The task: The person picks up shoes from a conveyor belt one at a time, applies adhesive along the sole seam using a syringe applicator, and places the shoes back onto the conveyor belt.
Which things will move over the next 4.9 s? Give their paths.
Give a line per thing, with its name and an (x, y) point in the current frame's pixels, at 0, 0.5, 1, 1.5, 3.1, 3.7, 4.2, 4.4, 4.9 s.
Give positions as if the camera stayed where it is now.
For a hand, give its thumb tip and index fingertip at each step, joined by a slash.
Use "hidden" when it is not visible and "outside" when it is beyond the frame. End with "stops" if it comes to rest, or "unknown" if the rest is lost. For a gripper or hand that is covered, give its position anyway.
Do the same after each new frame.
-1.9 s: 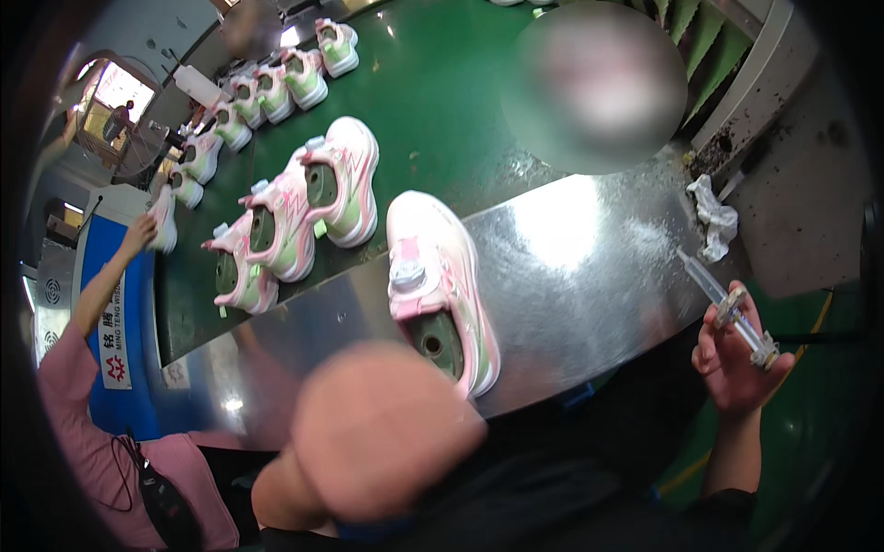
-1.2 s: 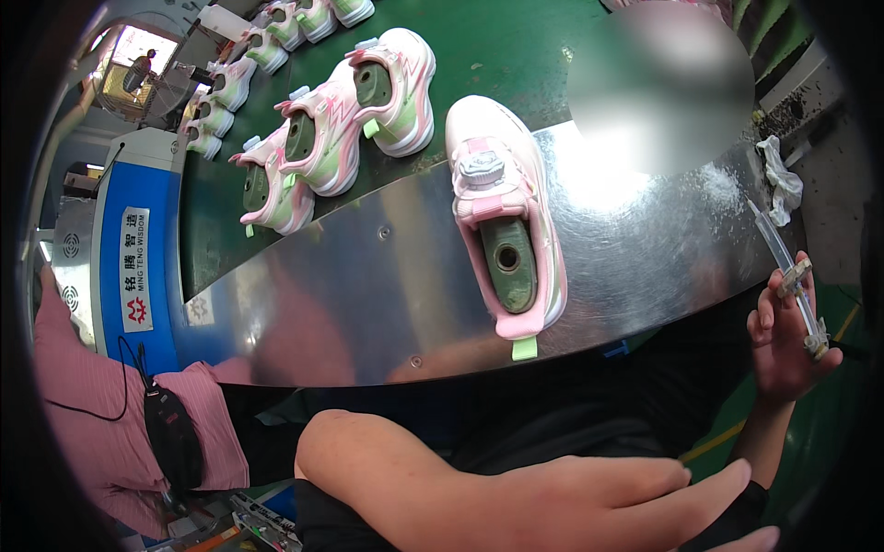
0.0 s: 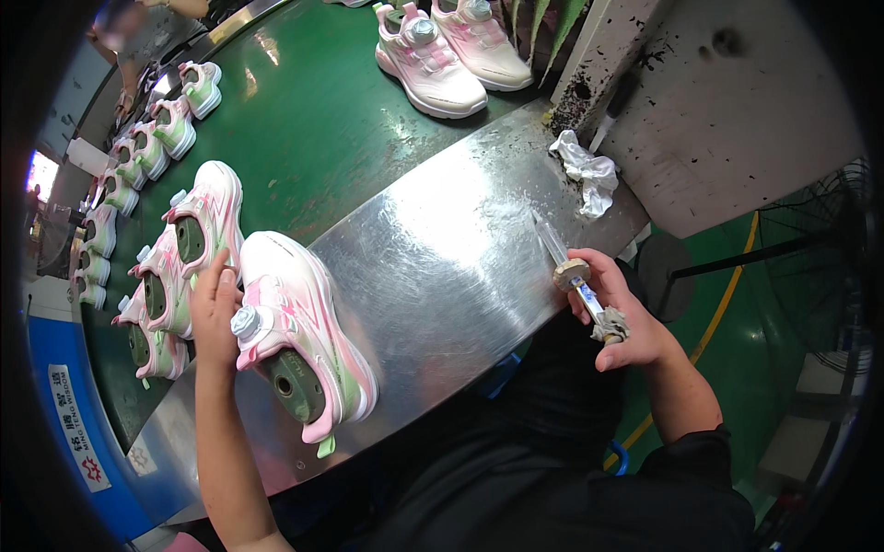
clear adhesive syringe: (573, 276) (580, 282) (454, 428) (335, 488) (380, 411) (398, 431) (441, 458) (457, 458) (458, 441)
pink and green sneaker: (301, 335) (296, 338) (310, 409) (337, 415) (270, 394) (266, 382) (272, 380) (278, 378) (279, 388)
left hand: (224, 274)/(232, 259) (235, 265)/(248, 236) (245, 424)/(219, 332) (267, 452)/(221, 372) (191, 399)/(203, 319) (183, 366)/(216, 314) (181, 347)/(210, 307) (185, 339)/(214, 303) (181, 339)/(207, 313)
right hand: (601, 371)/(572, 248) (625, 374)/(585, 249) (795, 458)/(413, 440) outside/(275, 486) (625, 483)/(371, 400) (560, 503)/(406, 417) (594, 520)/(451, 451) (603, 509)/(464, 448) (607, 469)/(470, 429)

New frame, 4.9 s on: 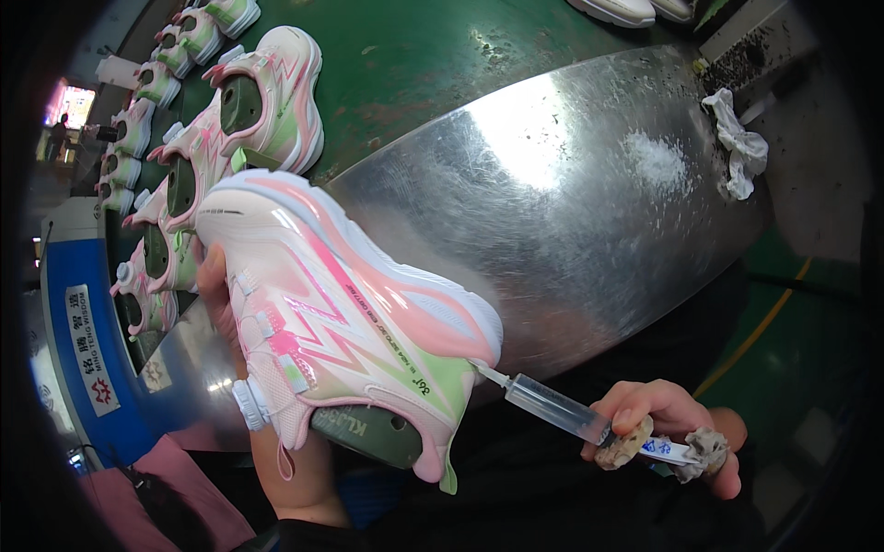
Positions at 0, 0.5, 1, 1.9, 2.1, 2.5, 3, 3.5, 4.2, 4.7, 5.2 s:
clear adhesive syringe: (597, 431) (562, 415) (533, 430) (608, 541) outside (676, 532) (661, 519) (628, 500) (737, 363) (663, 244) (659, 234)
pink and green sneaker: (345, 324) (329, 353) (350, 378) (396, 390) (425, 378) (443, 365) (454, 346) (454, 312) (419, 364) (506, 2) outside
pink and green sneaker: (271, 102) (271, 102) (271, 102) (271, 102) (271, 102) (271, 102) (271, 102) (271, 102) (271, 102) (271, 102) (296, 75)
left hand: (208, 247)/(249, 211) (256, 392)/(244, 344) (297, 465)/(318, 424) (461, 492)/(482, 408) (499, 482)/(526, 389) (534, 449)/(557, 349) (550, 420)/(555, 300) (532, 409)/(584, 338) (451, 495)/(508, 420) (506, 81)/(530, 85) (314, 129)/(251, 98)
right hand: (744, 482)/(617, 417) (692, 502)/(564, 406) (648, 537)/(530, 428) unknown

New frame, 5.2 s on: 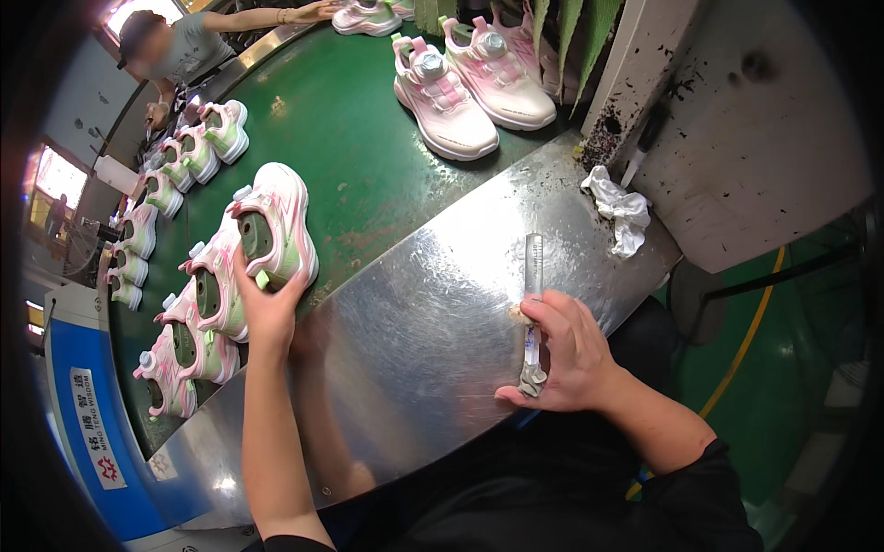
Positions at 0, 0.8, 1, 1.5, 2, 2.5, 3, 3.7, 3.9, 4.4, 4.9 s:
clear adhesive syringe: (532, 315) (560, 332) (579, 321) (519, 398) (391, 519) (373, 508) (399, 482) (447, 459) (448, 471) (478, 486) (488, 474)
pink and green sneaker: (276, 228) (329, 382) (356, 367) (297, 436) (283, 470) (281, 473) (262, 453) (287, 417) (296, 409) (322, 407) (327, 416)
left hand: (294, 273)/(246, 245) (284, 404)/(257, 356) (295, 288)/(312, 312) (272, 425)/(262, 348) (327, 479)/(272, 404) (318, 486)/(279, 407) (282, 459)/(251, 378) (233, 403)/(269, 351) (233, 395)/(265, 347) (227, 367)/(257, 336) (222, 364)/(258, 332)
right hand: (505, 387)/(529, 306) (549, 429)/(563, 303) (599, 402)/(599, 277) (710, 482)/(527, 362) outside/(348, 516) outside/(335, 503) outside/(382, 471) (626, 519)/(440, 448) (582, 521)/(453, 459) (602, 534)/(487, 482) (613, 511)/(498, 471)

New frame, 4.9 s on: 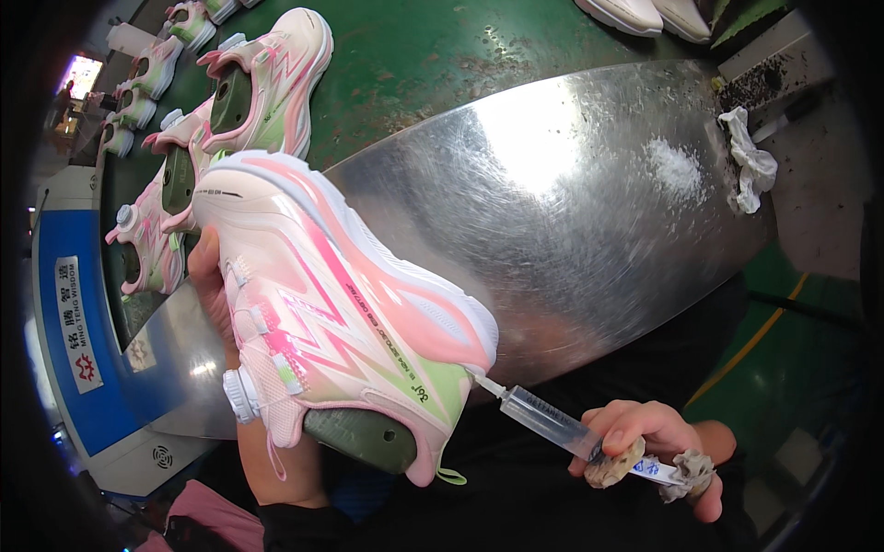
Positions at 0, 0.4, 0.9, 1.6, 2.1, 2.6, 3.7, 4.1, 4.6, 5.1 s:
clear adhesive syringe: (587, 444) (571, 425) (534, 424) (516, 469) (580, 543) (658, 551) (610, 493) (689, 276) (681, 227) (682, 213)
pink and green sneaker: (343, 317) (322, 347) (319, 356) (360, 382) (381, 389) (421, 370) (420, 302) (405, 381) outside outside
left hand: (197, 226)/(260, 181) (196, 304)/(234, 281) (223, 408)/(236, 374) (353, 497)/(358, 425) (430, 500)/(459, 423) (511, 461)/(539, 355) (520, 410)/(569, 350) (414, 498)/(439, 420) (559, 101)/(580, 103) outside
right hand: (724, 510)/(607, 445) (698, 511)/(581, 426) (642, 538)/(533, 425) outside/(520, 472) unknown

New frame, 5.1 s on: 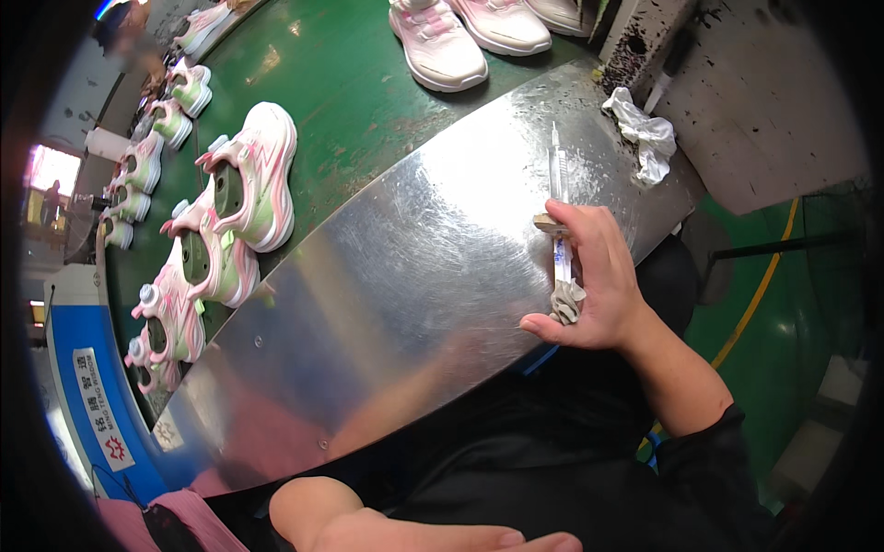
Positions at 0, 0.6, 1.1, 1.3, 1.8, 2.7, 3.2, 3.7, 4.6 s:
clear adhesive syringe: (559, 224) (550, 230) (558, 237) (553, 240) (552, 232) (584, 281) (504, 394) (364, 543) (381, 486)
pink and green sneaker: (256, 177) (256, 177) (254, 176) (257, 176) (254, 182) (339, 330) (284, 401) (299, 439) (287, 419)
left hand: outside outside/(628, 550) (258, 236)/(217, 215) (266, 221)/(222, 185) (252, 203)/(223, 174) (290, 240)/(291, 246) (247, 418)/(223, 316) (298, 462)/(236, 367) (266, 430)/(228, 337)
right hand: (530, 313)/(559, 204) (522, 323)/(545, 209) (528, 329)/(555, 217) (520, 329)/(546, 222) (517, 325)/(546, 220) (620, 400)/(622, 230) (764, 538)/(508, 402) unknown

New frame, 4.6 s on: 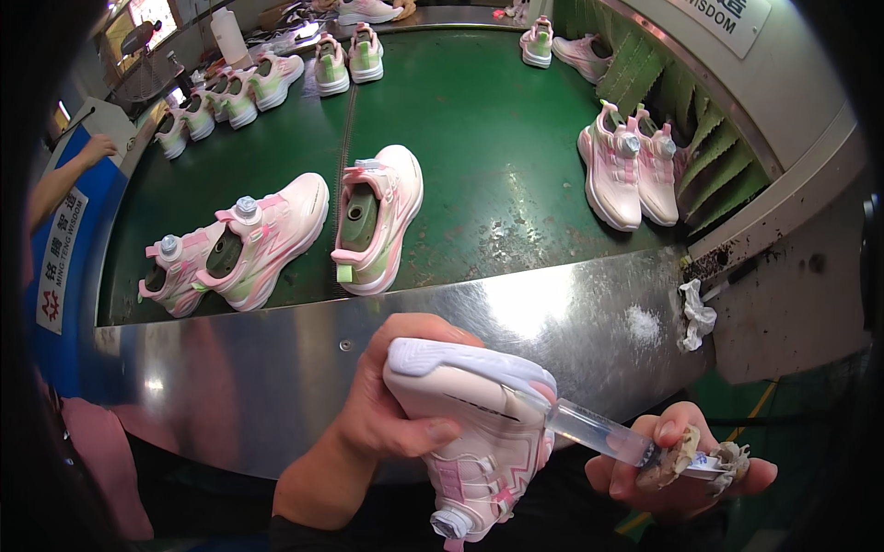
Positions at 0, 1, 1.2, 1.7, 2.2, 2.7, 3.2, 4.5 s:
clear adhesive syringe: (638, 450) (590, 457) (589, 476) (591, 493) (588, 484) (564, 466) (556, 481) outside
pink and green sneaker: (477, 428) (476, 367) (468, 377) (452, 383) (444, 399) (380, 421) (368, 449) (494, 453)
left hand: (458, 435)/(462, 338) (372, 328)/(420, 291) (356, 319)/(413, 293) (345, 295)/(388, 279) (332, 296)/(384, 283) (303, 450)/(297, 416) (326, 510)/(289, 451) (512, 529)/(527, 465)
right hand: (770, 461)/(668, 429) (713, 488)/(603, 443) (702, 515)/(604, 467) (686, 522)/(607, 490) (681, 516)/(602, 481) (641, 532)/(568, 466) (625, 551)/(555, 482) unknown

